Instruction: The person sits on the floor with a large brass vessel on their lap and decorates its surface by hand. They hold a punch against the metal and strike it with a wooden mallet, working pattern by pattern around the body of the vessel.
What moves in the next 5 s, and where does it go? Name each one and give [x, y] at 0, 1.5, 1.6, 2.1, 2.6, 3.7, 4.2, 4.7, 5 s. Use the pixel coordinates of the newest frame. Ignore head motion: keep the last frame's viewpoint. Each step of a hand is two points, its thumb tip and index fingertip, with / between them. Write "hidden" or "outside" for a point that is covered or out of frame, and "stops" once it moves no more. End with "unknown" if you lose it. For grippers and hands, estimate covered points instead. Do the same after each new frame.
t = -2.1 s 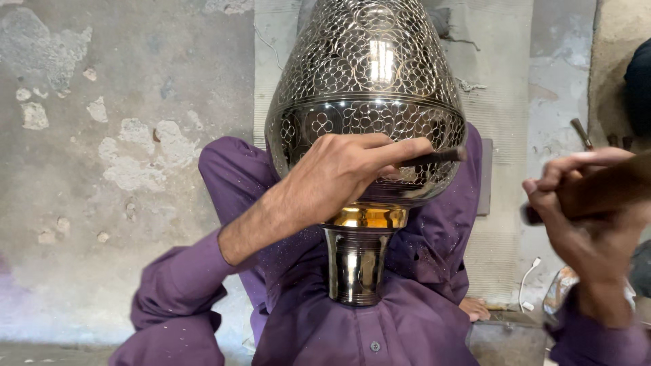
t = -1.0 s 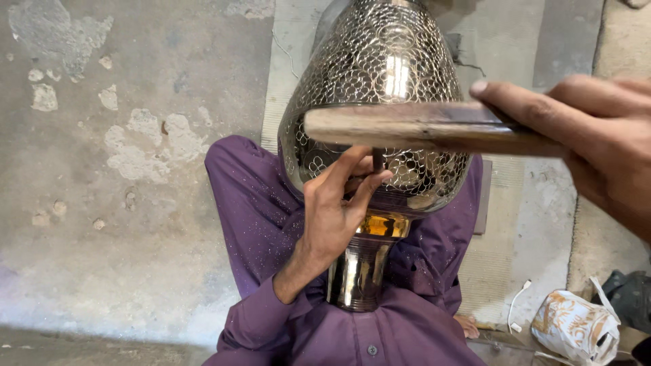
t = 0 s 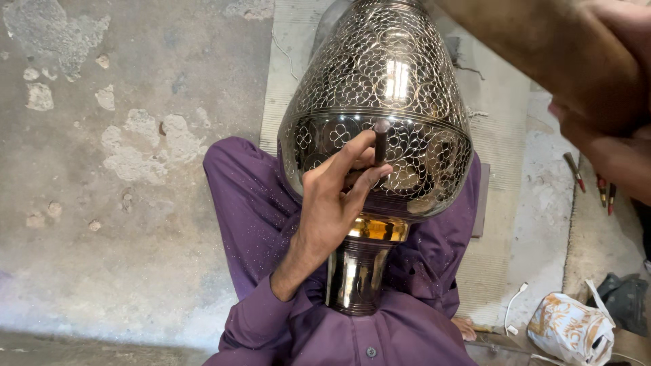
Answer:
dark metal punch: [380, 145] [359, 152] [358, 147] [376, 140] [436, 176] [421, 150] [414, 128] [414, 133] [380, 130]
flat wooden mallet: [539, 46] [387, 106] [357, 55] [482, 55] [476, 153] [583, 127] [501, 145] [533, 101] [540, 50]
left hand: [379, 169]/[374, 133] [380, 166]/[357, 137] [379, 168]/[355, 136] [384, 168]/[375, 135] [399, 191]/[439, 171] [392, 172]/[414, 133] [394, 157]/[410, 116] [390, 158]/[410, 120] [385, 160]/[378, 123]
right hand: [561, 110]/[537, 39] [509, 97]/[449, 45] [507, 99]/[462, 31] [541, 121]/[518, 51] [533, 188]/[527, 151] [566, 168]/[593, 132] [549, 189]/[543, 138] [590, 147]/[594, 92] [545, 115]/[544, 34]

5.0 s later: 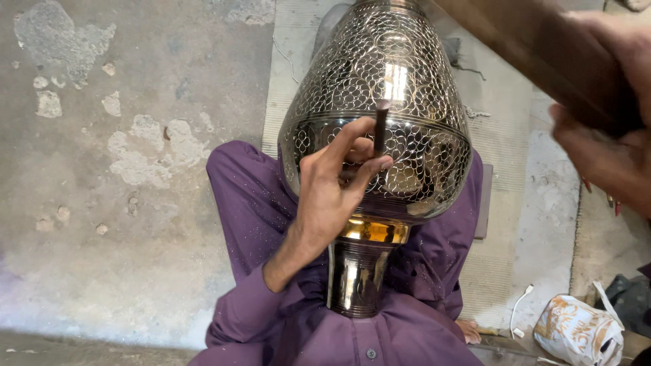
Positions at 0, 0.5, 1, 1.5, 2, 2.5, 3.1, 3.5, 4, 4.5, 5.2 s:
dark metal punch: [380, 132] [358, 138] [360, 134] [374, 130] [415, 145] [434, 179] [412, 132] [437, 153] [436, 178] [437, 187] [437, 205]
flat wooden mallet: [539, 51] [406, 39] [418, 28] [464, 44] [514, 91] [511, 197] [477, 163] [475, 177] [500, 196] [505, 213] [492, 247]
left hand: [386, 163]/[378, 126] [381, 160]/[359, 126] [381, 157]/[362, 127] [388, 159]/[377, 125] [393, 168]/[416, 133] [398, 187]/[441, 167] [400, 158]/[414, 113] [400, 178]/[441, 140] [400, 186]/[443, 166] [403, 181]/[434, 175] [406, 187]/[447, 192]
right hand: [545, 115]/[542, 34] [505, 94]/[462, 17] [513, 90]/[469, 15] [528, 99]/[489, 21] [530, 171]/[551, 105] [523, 218]/[548, 191] [501, 211]/[510, 161] [504, 226]/[508, 178] [514, 228]/[540, 202] [492, 246]/[528, 223] [499, 244]/[516, 233]

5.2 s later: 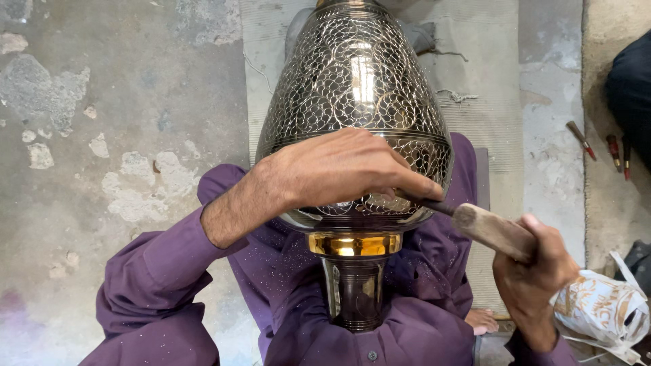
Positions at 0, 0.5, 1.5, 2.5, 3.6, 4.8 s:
dark metal punch: [431, 203] [439, 188] [346, 153] [369, 137] [371, 139] [363, 150]
flat wooden mallet: [498, 233] [546, 233] [516, 155] [496, 66] [431, 60] [410, 79]
left hand: [397, 189]/[440, 188] [391, 173]/[440, 169] [357, 176]/[341, 133] [373, 169]/[366, 123] [376, 166]/[367, 126] [372, 173]/[356, 139]
right hand: [506, 228]/[520, 217] [505, 228]/[522, 218] [483, 208]/[498, 182] [523, 144]/[547, 67] [544, 114]/[500, 38] [533, 111]/[489, 57]

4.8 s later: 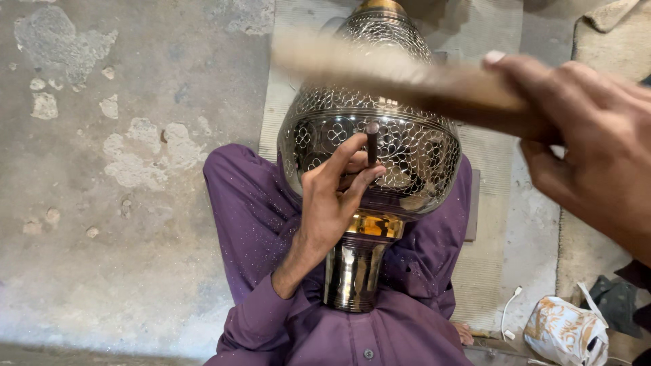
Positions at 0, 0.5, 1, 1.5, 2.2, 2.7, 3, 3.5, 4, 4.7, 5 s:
dark metal punch: [372, 147] [370, 154] [386, 153] [412, 172] [429, 217] [408, 154] [413, 159] [409, 156] [389, 161] [388, 170] [402, 168]
flat wooden mallet: [427, 86] [411, 106] [468, 94] [542, 166] [577, 297] [485, 169] [586, 135] [589, 89] [546, 94] [478, 164] [535, 156]
left hand: [376, 171]/[367, 136] [377, 176]/[367, 144] [380, 176]/[381, 141] [387, 189]/[415, 162] [389, 196]/[437, 201] [387, 179]/[405, 143] [388, 180]/[410, 144] [388, 178]/[407, 139] [379, 181]/[384, 148] [385, 180]/[393, 154] [383, 186]/[401, 155]
right hand: [530, 129]/[499, 75] [520, 131]/[492, 72] [528, 149]/[543, 81] [515, 190]/[552, 146] [503, 231]/[535, 236] [503, 215]/[519, 170] [550, 196]/[581, 158] [543, 163]/[564, 122] [545, 164]/[544, 110] [558, 195]/[556, 138] [543, 200]/[550, 155]

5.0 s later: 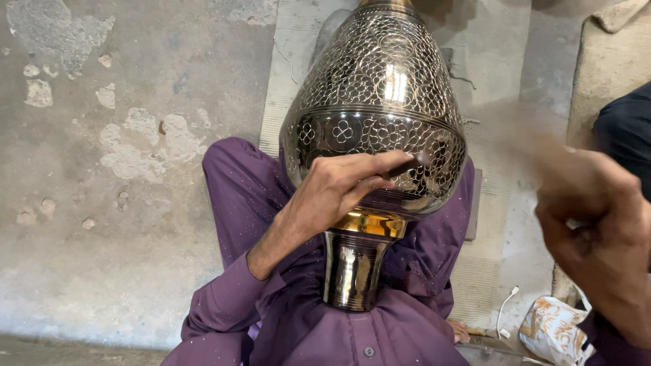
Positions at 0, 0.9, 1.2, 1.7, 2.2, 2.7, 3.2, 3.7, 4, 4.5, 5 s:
large engraved brass vessel: [373, 121] [373, 121] [373, 121] [373, 121] [373, 121] [373, 121] [373, 121] [370, 128] [370, 130] [369, 134] [364, 137]
dark metal punch: [405, 166] [414, 181] [413, 176] [397, 172] [419, 191] [417, 199] [420, 208] [246, 127] [261, 128] [281, 121] [260, 120]
flat wooden mallet: [539, 158] [588, 161] [486, 175] [485, 177] [596, 223] [486, 230] [488, 208] [476, 204] [475, 193] [478, 196] [450, 204]
left hand: [385, 183]/[405, 153] [386, 188]/[417, 168] [389, 187]/[417, 166] [381, 188]/[400, 155] [385, 193]/[424, 181] [384, 191]/[431, 185] [376, 193]/[420, 194] [245, 104]/[257, 110] [253, 100]/[277, 117] [295, 111]/[316, 113] [281, 98]/[292, 103]
right hand: [546, 202]/[555, 157] [539, 215]/[588, 171] [541, 218]/[543, 173] [541, 212]/[553, 166] [525, 229]/[547, 218] [505, 237]/[522, 226] [496, 239]/[515, 220] [453, 237]/[459, 203] [442, 227]/[454, 190] [447, 230]/[454, 186] [429, 220]/[433, 180]

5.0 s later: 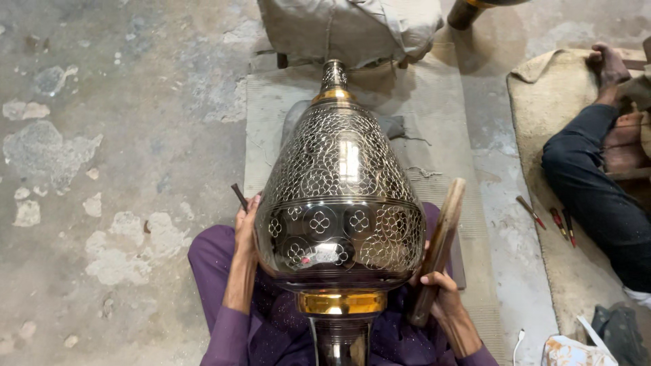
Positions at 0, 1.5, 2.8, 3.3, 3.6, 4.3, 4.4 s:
dark metal punch: [242, 200] [229, 187] [385, 172] [395, 182] [396, 179] [364, 160] [362, 160]
flat wooden mallet: [437, 252] [457, 240] [437, 187] [474, 175] [483, 165] [437, 125] [423, 128]
left hand: [260, 178]/[271, 180] [239, 186]/[233, 167] [367, 196]/[390, 160] [370, 200]/[398, 171] [373, 198]/[397, 168] [363, 189]/[363, 153] [362, 188]/[363, 152]
right hand: [421, 272]/[416, 230] [417, 249]/[418, 255] [448, 231]/[459, 195] [469, 217]/[490, 176] [478, 215]/[494, 168] [478, 175]/[463, 125] [482, 167]/[464, 122]

